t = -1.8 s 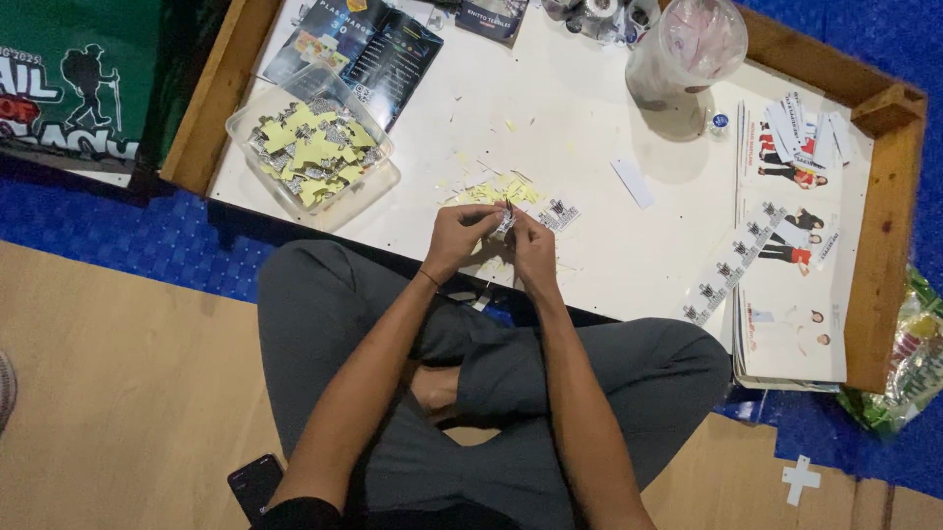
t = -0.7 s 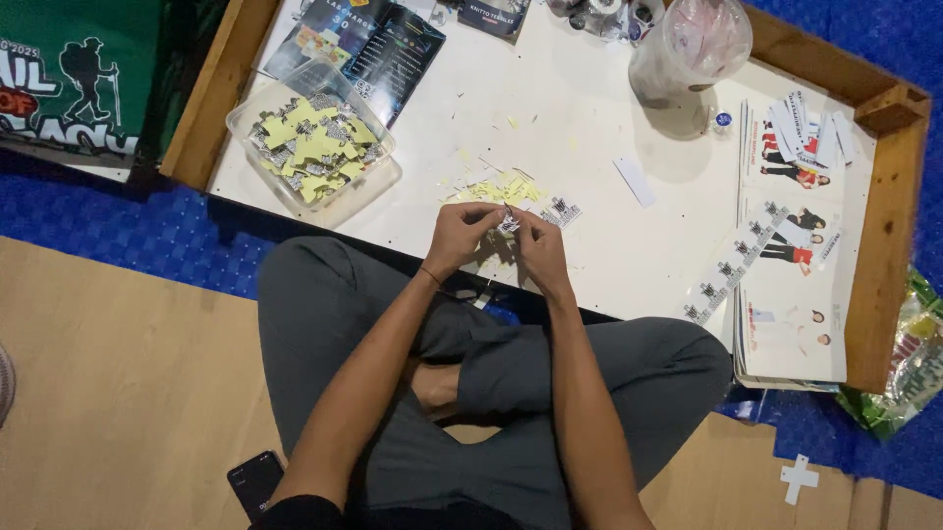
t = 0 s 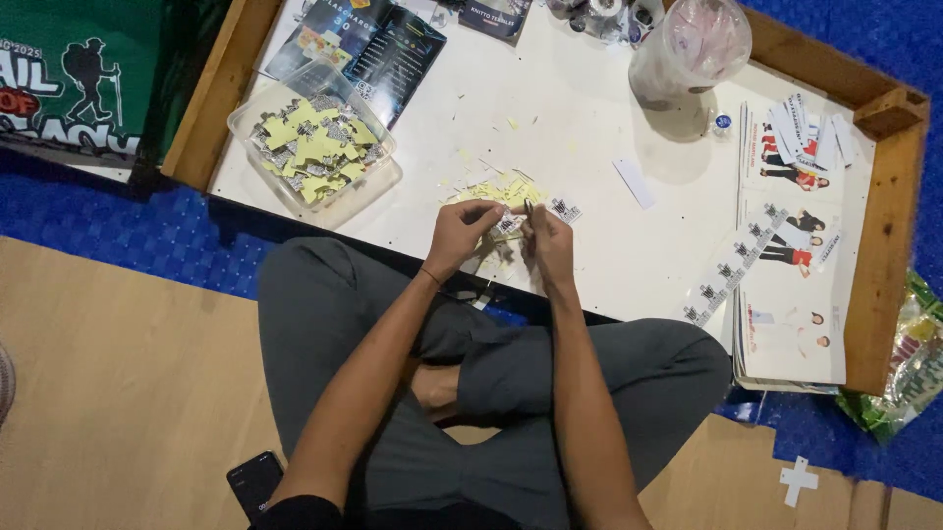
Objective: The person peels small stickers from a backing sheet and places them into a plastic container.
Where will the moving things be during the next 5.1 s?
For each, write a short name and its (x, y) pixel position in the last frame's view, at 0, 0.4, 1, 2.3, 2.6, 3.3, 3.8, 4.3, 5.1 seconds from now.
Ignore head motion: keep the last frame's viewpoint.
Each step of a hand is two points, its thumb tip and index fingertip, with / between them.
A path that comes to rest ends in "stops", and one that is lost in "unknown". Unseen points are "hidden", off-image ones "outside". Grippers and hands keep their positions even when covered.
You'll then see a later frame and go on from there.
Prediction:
small black snips: (529, 212) (550, 213) (539, 216) (511, 217) stops
cross-shaped printed sticker: (508, 222) (516, 222) (513, 214) (497, 193) stops
left hand: (504, 210)/(504, 208) (507, 217)/(510, 216) (506, 218)/(509, 215) (491, 195)/(493, 201) (495, 198)/(495, 203) (501, 201)/(502, 201) (491, 198)/(492, 200) (500, 205)/(499, 202) (501, 207)/(500, 204)
right hand: (539, 202)/(514, 210) (531, 208)/(532, 213) (520, 206)/(522, 213) (511, 214)/(496, 222) (510, 212)/(496, 224) (509, 213)/(495, 230) (510, 211)/(496, 219) stops

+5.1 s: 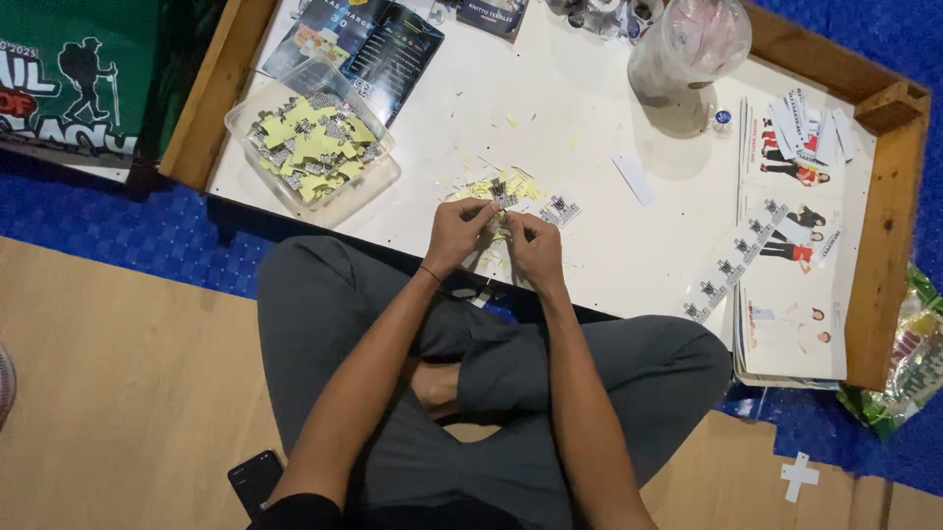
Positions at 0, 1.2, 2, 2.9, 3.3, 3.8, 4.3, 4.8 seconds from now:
right hand: (508, 213)/(498, 221) (508, 214)/(494, 223) (510, 212)/(502, 247) (510, 206)/(495, 236) (509, 210)/(498, 242) (507, 207)/(493, 224) (510, 213)/(497, 244) (508, 205)/(493, 241)

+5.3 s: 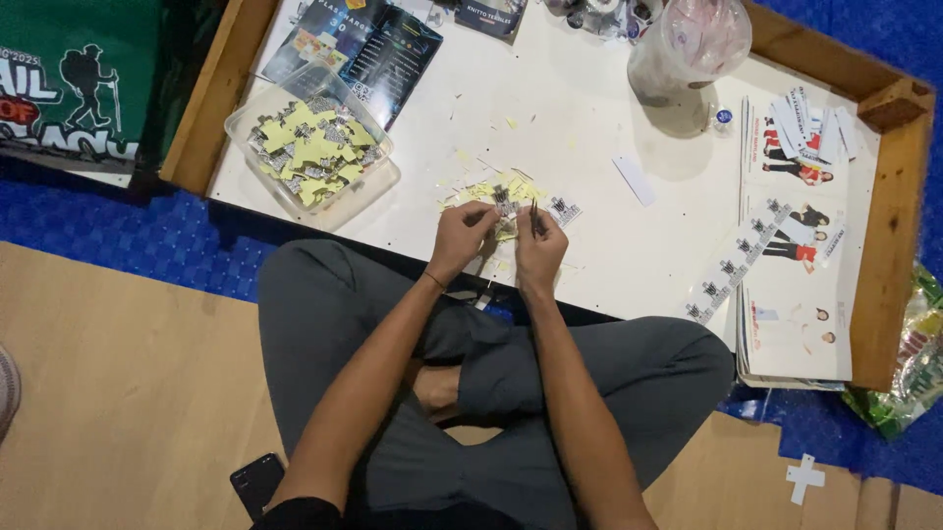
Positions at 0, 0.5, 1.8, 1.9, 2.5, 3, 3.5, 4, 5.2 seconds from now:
small black snips: (536, 219) (522, 221) (512, 221) (512, 221) (533, 222) (537, 220) (512, 220) (511, 221) (543, 221)
right hand: (521, 210)/(519, 212) (508, 213)/(505, 215) (508, 209)/(495, 225) (507, 211)/(494, 225) (513, 204)/(511, 215) (523, 208)/(522, 220) (507, 215)/(496, 234) (505, 215)/(494, 226) (527, 210)/(525, 215)

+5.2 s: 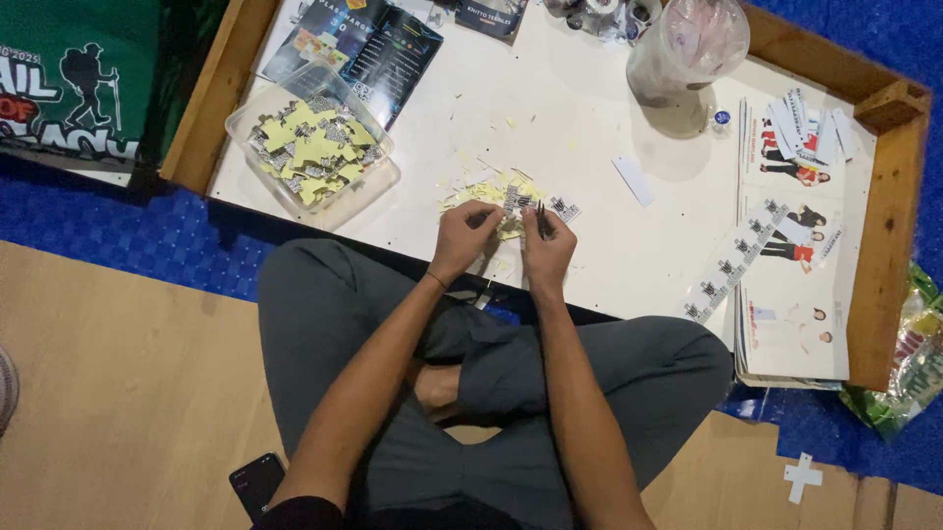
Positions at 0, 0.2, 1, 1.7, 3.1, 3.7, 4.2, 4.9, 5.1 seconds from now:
small black snips: (542, 221) (542, 220) (544, 218) (529, 221) (510, 220) (530, 221) (510, 219) stops
cross-shaped printed sticker: (514, 205) (514, 206) (509, 203) (495, 201) (484, 195) (510, 199) (501, 191) stops
right hand: (527, 210)/(524, 215) (526, 210)/(524, 217) (528, 210)/(527, 213) (509, 210)/(509, 218) (505, 216)/(494, 229) (514, 213)/(511, 214) (509, 214)/(505, 247) (507, 214)/(494, 235) (507, 212)/(497, 245)

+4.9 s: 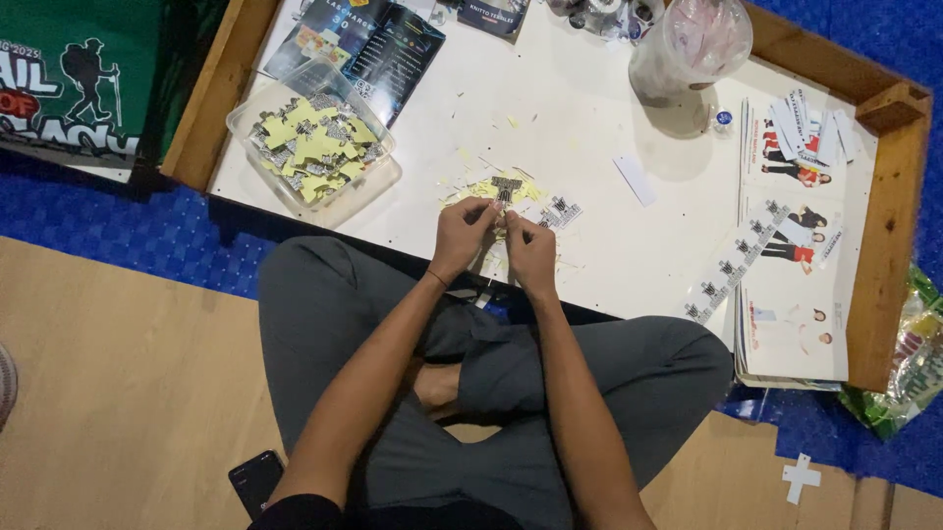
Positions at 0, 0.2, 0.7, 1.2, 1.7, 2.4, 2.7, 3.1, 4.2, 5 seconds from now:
small black snips: (511, 218) (512, 218) (510, 218) (528, 224) (533, 221) (518, 217) (519, 216) (517, 215) (539, 233) (547, 224)
cross-shaped printed sticker: (504, 190) (504, 190) (505, 190) (506, 196) (508, 223) (508, 223) (510, 222) (510, 222) (511, 231) (514, 220)
left hand: (500, 203)/(501, 204) (500, 203)/(500, 204) (499, 205)/(500, 205) (504, 209)/(501, 209) (513, 222)/(512, 218) stops
right hand: (508, 213)/(496, 234) (509, 211)/(498, 244) (507, 212)/(499, 242) (508, 213)/(506, 213) (517, 212)/(516, 212) (525, 205)/(506, 207) (527, 206)/(509, 202) (525, 205)/(507, 203) (517, 219)/(512, 242) (523, 211)/(522, 228)

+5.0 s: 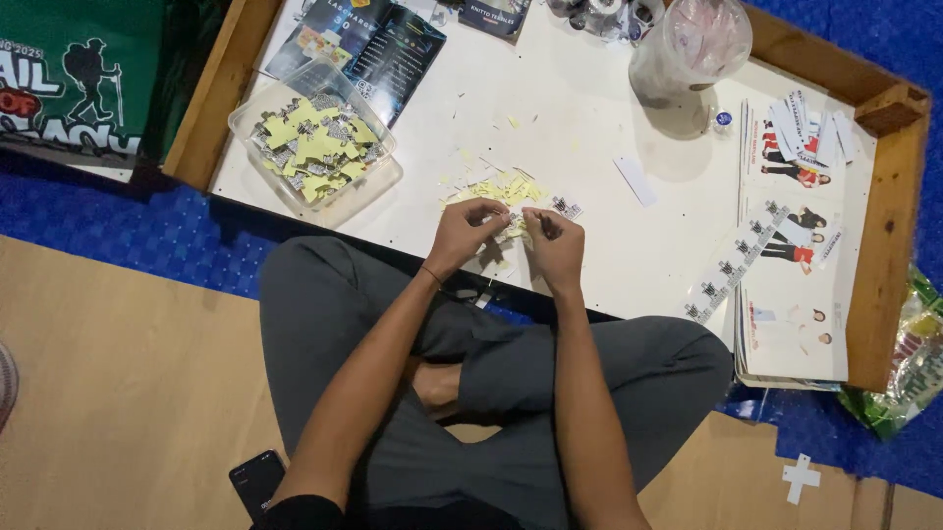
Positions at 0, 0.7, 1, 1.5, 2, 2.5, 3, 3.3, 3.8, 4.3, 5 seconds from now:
small black snips: (547, 224) (552, 213) (567, 215) (571, 220) (584, 215) (555, 227) (535, 233) (543, 227) (545, 220) (539, 220) (493, 213)
cross-shaped printed sticker: (514, 219) (380, 148) (322, 127) hidden hidden hidden hidden hidden hidden hidden hidden
rectangular printed sticker: hidden hidden hidden hidden (537, 223) (526, 213) (511, 225) (500, 215) (510, 233) (510, 235) (480, 196)
left hand: (510, 218)/(509, 207) (392, 138)/(388, 131) (322, 124)/(319, 112) (389, 144)/(386, 116) (502, 233)/(505, 219) (503, 233)/(513, 215) (502, 230)/(499, 205) (490, 210)/(482, 199) (509, 230)/(509, 211) (505, 235)/(512, 222) (484, 208)/(476, 188)
right hand: (524, 211)/(522, 227) (539, 199)/(532, 197) (553, 203)/(548, 199) (559, 210)/(553, 207) (568, 211)/(571, 207) (537, 233)/(541, 221) (524, 234)/(508, 232) (512, 212)/(512, 210) (518, 206)/(519, 208) (513, 209)/(514, 209) (490, 217)/(489, 197)

